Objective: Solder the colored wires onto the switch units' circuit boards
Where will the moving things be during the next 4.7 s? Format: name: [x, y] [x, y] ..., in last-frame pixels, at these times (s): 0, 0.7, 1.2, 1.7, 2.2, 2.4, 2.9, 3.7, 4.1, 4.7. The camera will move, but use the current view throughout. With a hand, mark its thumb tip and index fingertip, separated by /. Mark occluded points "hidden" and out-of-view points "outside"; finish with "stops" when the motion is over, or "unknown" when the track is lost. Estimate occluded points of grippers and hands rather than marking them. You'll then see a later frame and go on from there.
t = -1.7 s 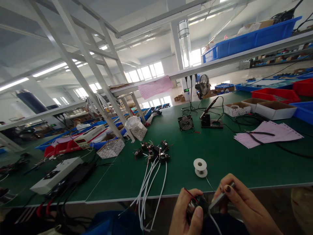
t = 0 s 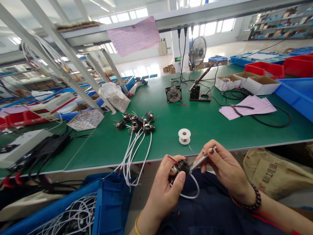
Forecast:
small silver wrench: [202, 159] [203, 161] [203, 161] [204, 161] [210, 159] [210, 160] [209, 160] [203, 160] [203, 160] [207, 153]
left hand: [183, 170]/[185, 160] [180, 170]/[183, 160] [181, 170]/[184, 160] [181, 168]/[184, 160] [179, 167]/[182, 159] [178, 168]/[182, 159] [180, 167]/[182, 159] [182, 170]/[185, 160] [181, 170]/[184, 159] [179, 165]/[181, 155]
right hand: [208, 148]/[205, 157] [209, 151]/[205, 159] [210, 151]/[206, 160] [212, 153]/[207, 160] [219, 152]/[213, 158] [219, 153]/[213, 159] [218, 152]/[211, 159] [207, 151]/[204, 159] [207, 151]/[204, 159] [213, 142]/[208, 149]

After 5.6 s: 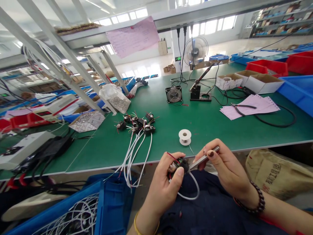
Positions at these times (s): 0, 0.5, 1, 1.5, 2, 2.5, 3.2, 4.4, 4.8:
right hand: [207, 149]/[202, 157] [208, 146]/[204, 156] [211, 162]/[206, 161] [205, 157]/[200, 162] [204, 156]/[199, 161] [205, 157]/[200, 162] [204, 159]/[198, 163] [203, 159]/[199, 164] [203, 155]/[199, 162]

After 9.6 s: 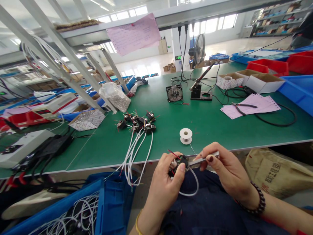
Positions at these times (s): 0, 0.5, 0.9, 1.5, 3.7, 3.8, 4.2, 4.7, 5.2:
black switch unit with white cable: [179, 164] [156, 148] [122, 122] [120, 129] stops
small silver wrench: [203, 159] [237, 150] hidden hidden [227, 118] stops
small black square fan: [175, 93] [175, 93] [175, 93] [175, 93] [179, 107] stops
black and red soldering iron: [204, 73] [204, 73] [204, 73] [204, 73] [204, 73] [204, 73] [206, 82] [208, 93] [210, 106]
left hand: [182, 162]/[183, 157] [158, 147]/[150, 141] [130, 116]/[125, 115] [153, 124]/[158, 122] [176, 106]/[174, 97] [176, 106]/[173, 96] [170, 125]/[174, 115] [138, 126]/[142, 124] [148, 135]/[146, 130]
right hand: [205, 154]/[200, 161] [244, 140]/[237, 148] [216, 125]/[215, 128] [218, 119]/[213, 116] [198, 77]/[198, 74] [199, 75]/[199, 72] unknown

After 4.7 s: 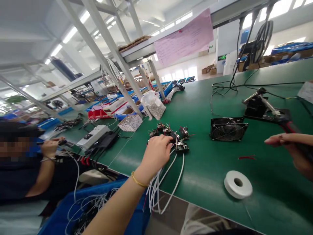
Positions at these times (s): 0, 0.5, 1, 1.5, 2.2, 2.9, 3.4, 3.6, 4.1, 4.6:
black switch unit with white cable: [182, 148] [183, 149] [230, 171] [240, 176] [239, 180] stops
black and red soldering iron: [291, 112] [297, 139] [284, 144] [241, 158] [277, 154] outside outside [312, 210] [274, 157] [248, 162]
thin solder wire from white spool: [249, 213] [249, 213] [249, 213] [265, 212] [291, 211] [295, 193] [280, 233] outside [218, 178] [215, 171]
left hand: [171, 144]/[175, 142] [179, 155]/[178, 148] [215, 176]/[214, 165] [238, 213]/[250, 201] [256, 213]/[255, 224] [228, 216]/[233, 224] [272, 231]/outside outside [223, 188]/[220, 197] [219, 183]/[214, 191]

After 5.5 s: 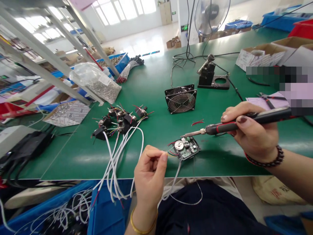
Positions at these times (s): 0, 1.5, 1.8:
left hand: [167, 152]/[165, 160] [167, 151]/[167, 158] [163, 157]/[165, 164]

